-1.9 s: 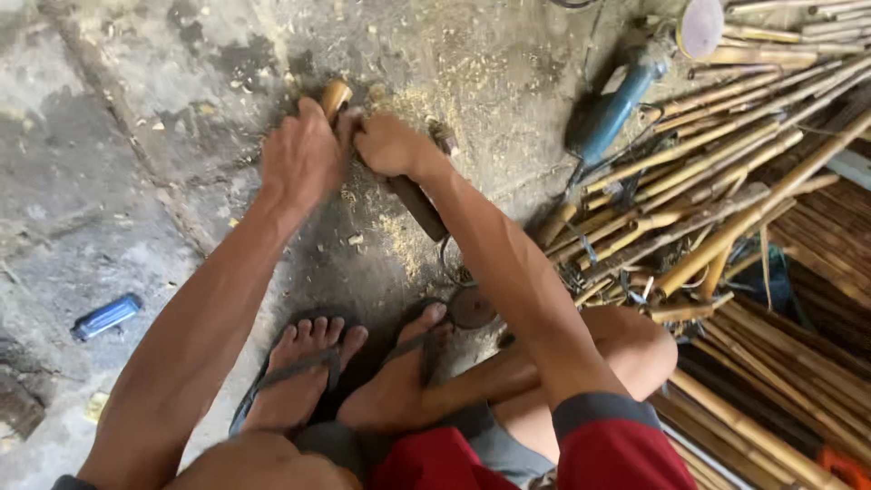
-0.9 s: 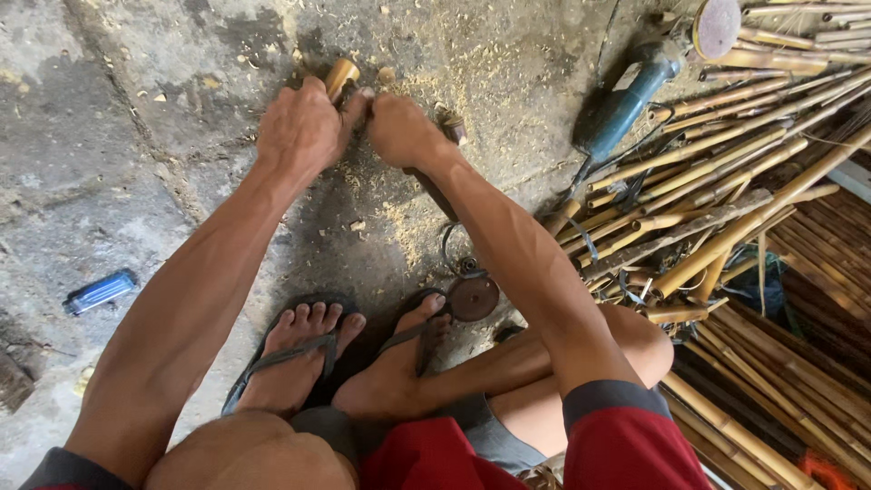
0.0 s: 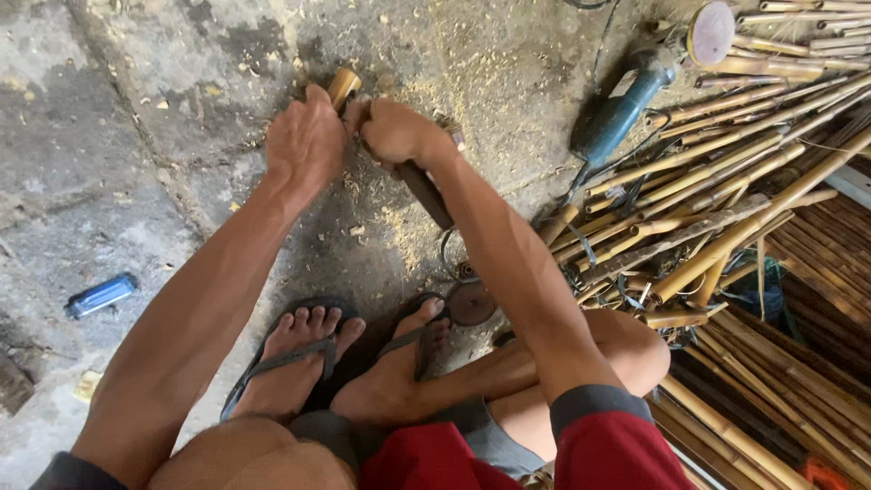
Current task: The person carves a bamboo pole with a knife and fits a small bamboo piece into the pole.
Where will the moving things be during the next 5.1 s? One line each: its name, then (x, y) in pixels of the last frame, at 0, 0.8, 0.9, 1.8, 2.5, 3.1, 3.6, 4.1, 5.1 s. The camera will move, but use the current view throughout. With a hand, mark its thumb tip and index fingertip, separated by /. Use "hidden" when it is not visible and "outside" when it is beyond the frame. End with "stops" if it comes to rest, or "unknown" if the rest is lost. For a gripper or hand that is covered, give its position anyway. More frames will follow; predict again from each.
brown bamboo pole with carved hole: (342, 90) (336, 88) (335, 89) (315, 166) (329, 178) (340, 179) (331, 179) (333, 184) (338, 199)
small cylindrical bamboo piece: (450, 133) (450, 133) (450, 133) (450, 133) (424, 98) (380, 86) (367, 91) (356, 123) (361, 73)
left hand: (342, 104)/(325, 119) (364, 107)/(324, 121) (362, 105)/(324, 120) (375, 101)/(336, 102) (353, 82)/(360, 100) (339, 76)/(368, 99) (374, 118)/(371, 104) (362, 145)/(369, 140) (306, 66)/(383, 128)
right hand: (371, 137)/(358, 147) (372, 132)/(371, 141) (368, 130)/(367, 149) (452, 141)/(446, 132) (410, 111)/(422, 99) (381, 99)/(385, 70) (377, 100)/(376, 71) (364, 145)/(369, 126) (395, 106)/(371, 63)

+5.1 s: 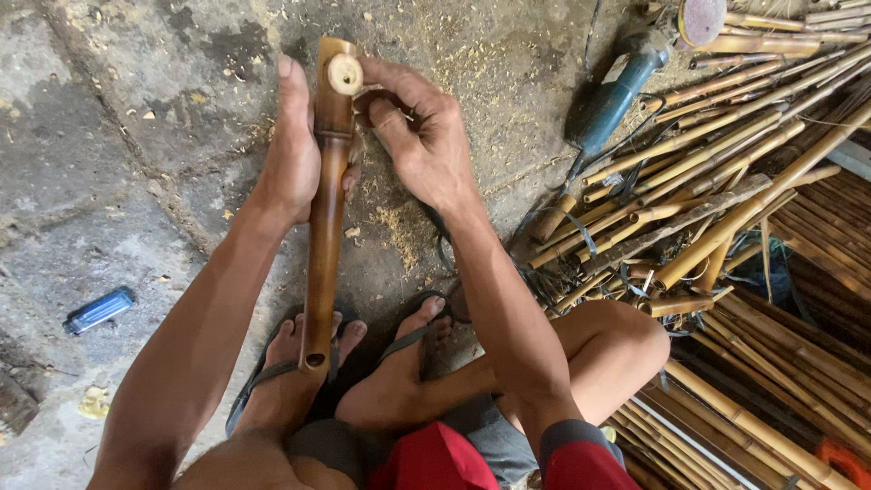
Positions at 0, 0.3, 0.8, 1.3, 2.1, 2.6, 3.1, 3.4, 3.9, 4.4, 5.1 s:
brown bamboo pole with carved hole: (328, 204) (327, 202) (327, 212) (317, 221) (315, 198) (315, 188) (306, 183) (303, 204) (301, 231) (314, 226) (300, 215)
small cylindrical bamboo piece: (344, 75) (343, 80) (356, 89) (360, 99) (377, 104) (363, 96) (367, 104) (365, 116) (361, 108) (352, 93) (373, 99)
left hand: (285, 71)/(370, 129) (282, 72)/(383, 111) (289, 74)/(366, 158) (327, 92)/(368, 144) (301, 85)/(351, 145) (315, 101)/(341, 119) (369, 149)/(332, 109) (378, 157)/(368, 136) (374, 179)/(378, 149) (358, 172)/(356, 155) (354, 155)/(353, 120)
right hand: (381, 106)/(354, 64) (372, 78)/(353, 79) (342, 107)/(348, 54) (361, 106)/(358, 72) (368, 120)/(374, 82) (365, 126)/(377, 84) (363, 137)/(374, 103) (382, 123)/(375, 100) (369, 142)/(362, 83) (377, 117)/(358, 57) (368, 103)/(370, 74)

